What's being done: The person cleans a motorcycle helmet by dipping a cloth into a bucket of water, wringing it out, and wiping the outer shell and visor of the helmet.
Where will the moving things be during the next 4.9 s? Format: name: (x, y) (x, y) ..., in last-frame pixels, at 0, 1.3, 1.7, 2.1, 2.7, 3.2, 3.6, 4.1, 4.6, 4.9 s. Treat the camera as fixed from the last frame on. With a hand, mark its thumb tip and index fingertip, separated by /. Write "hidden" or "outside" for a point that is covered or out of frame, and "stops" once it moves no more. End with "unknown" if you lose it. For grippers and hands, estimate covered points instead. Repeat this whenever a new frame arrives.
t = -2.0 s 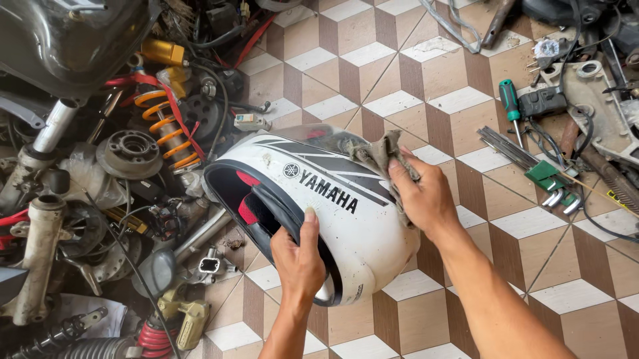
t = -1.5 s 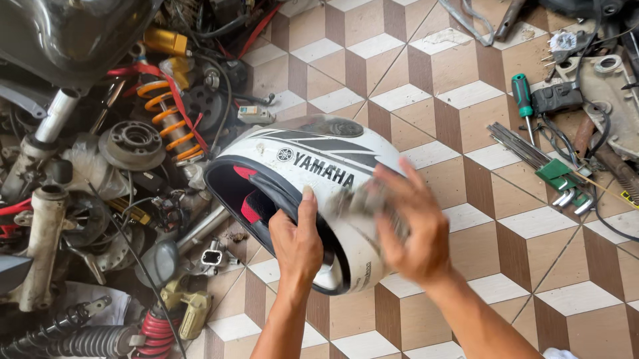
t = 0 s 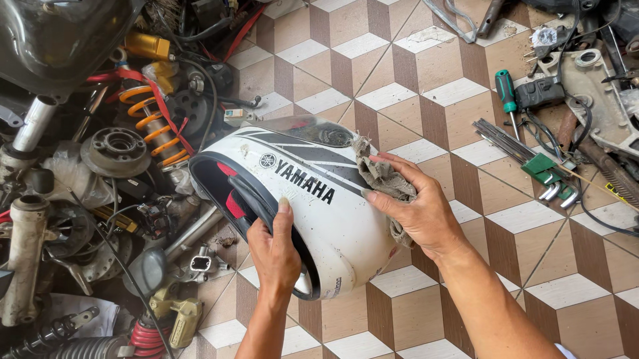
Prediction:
white Yamaha motorcycle helmet: (300, 204) (305, 192) (306, 191) (300, 195) (299, 202) (311, 199) (296, 208) stops
grey-beige cleaning cloth: (385, 182) (340, 247) (357, 238) (384, 195) (363, 254) (333, 263) (398, 198) (285, 183) (285, 195) (280, 187)
left hand: (284, 205)/(298, 207) (291, 204)/(304, 221) (289, 201)/(302, 217) (292, 201)/(305, 221) (275, 212)/(287, 226) (289, 214)/(298, 230) (288, 230)/(292, 231) (322, 273)/(274, 221) (326, 280)/(291, 225) (318, 280)/(288, 228)
right hand: (370, 195)/(373, 160) (361, 244)/(353, 225) (368, 240)/(367, 224) (382, 204)/(383, 194) (351, 271)/(354, 253) (339, 281)/(336, 252) (402, 177)/(398, 168) (302, 215)/(290, 181) (304, 220)/(287, 205) (304, 204)/(284, 196)

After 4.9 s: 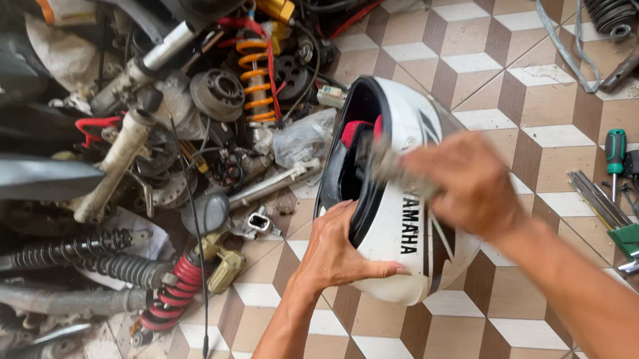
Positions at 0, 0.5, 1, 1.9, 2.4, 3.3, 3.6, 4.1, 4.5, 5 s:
grey-beige cleaning cloth: (393, 168) (389, 254) (412, 218) (452, 170) (453, 170) (454, 168) (455, 167) stops
left hand: (403, 268)/(381, 209) (350, 207)/(375, 187) (365, 200)/(369, 216) (381, 197)/(374, 192) (380, 196)/(374, 196) (380, 194)/(374, 191) (379, 194)/(374, 191) (381, 193)/(376, 193) (381, 193)/(376, 195) (383, 193)/(377, 199)
right hand: (409, 191)/(398, 177) (418, 241)/(407, 228) (420, 235)/(417, 219) (428, 223)/(460, 148) (426, 223)/(457, 153) (432, 224)/(455, 152) (430, 219)/(456, 151) (427, 223)/(454, 152) (429, 220)/(457, 151) (430, 213)/(460, 149)

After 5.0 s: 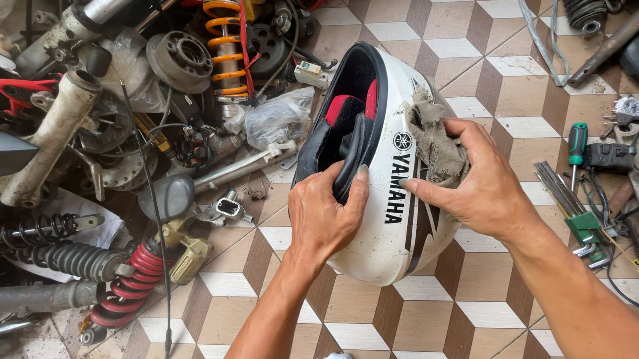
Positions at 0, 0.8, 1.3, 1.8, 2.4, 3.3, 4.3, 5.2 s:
white Yamaha motorcycle helmet: (381, 166) (386, 165) (383, 163) (365, 174) (340, 170) (384, 164) (373, 169) (357, 169)
grey-beige cleaning cloth: (434, 142) (384, 165) (430, 135) (419, 135) (384, 131) (357, 185) (418, 211) (422, 230)
left hand: (363, 171)/(355, 178) (362, 167)/(356, 169) (364, 162)/(355, 172) (355, 170)/(343, 184) (321, 175)/(310, 191) (337, 163)/(324, 187) (331, 175)/(313, 205) (297, 172)/(295, 197)
right hand: (408, 193)/(439, 128) (413, 196)/(387, 182) (449, 178)/(432, 148) (411, 140)/(422, 112) (385, 114)/(382, 90) (364, 211)/(355, 195) (433, 206)/(437, 184) (431, 222)/(437, 207)

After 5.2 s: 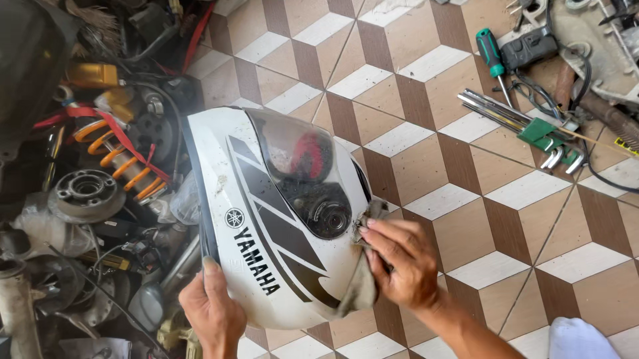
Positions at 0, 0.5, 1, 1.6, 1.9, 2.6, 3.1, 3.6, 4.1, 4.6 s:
white Yamaha motorcycle helmet: (285, 217) (275, 226) (266, 226) (266, 224) (268, 225) (282, 221) (291, 225) (290, 229) (291, 230) (282, 241)
grey-beige cleaning cloth: (363, 259) (359, 251) (361, 233) (364, 230) (366, 227) (359, 211) (322, 241) (437, 182) (325, 160) (275, 172)
left hand: (213, 268)/(236, 279) (208, 273)/(229, 267) (219, 271)/(224, 267) (221, 269)/(227, 269) (220, 268)/(229, 268) (249, 261)/(254, 268) (257, 261)/(263, 265) (225, 273)/(210, 250) (226, 245)/(215, 232) (214, 258)/(229, 234)
right hand: (372, 243)/(370, 226) (362, 229)/(357, 213) (355, 228)/(357, 192) (348, 232)/(352, 188) (347, 232)/(351, 188) (341, 249)/(339, 227) (340, 248)/(336, 225) (468, 164)/(438, 144) (314, 180)/(311, 158) (269, 199)/(265, 180)

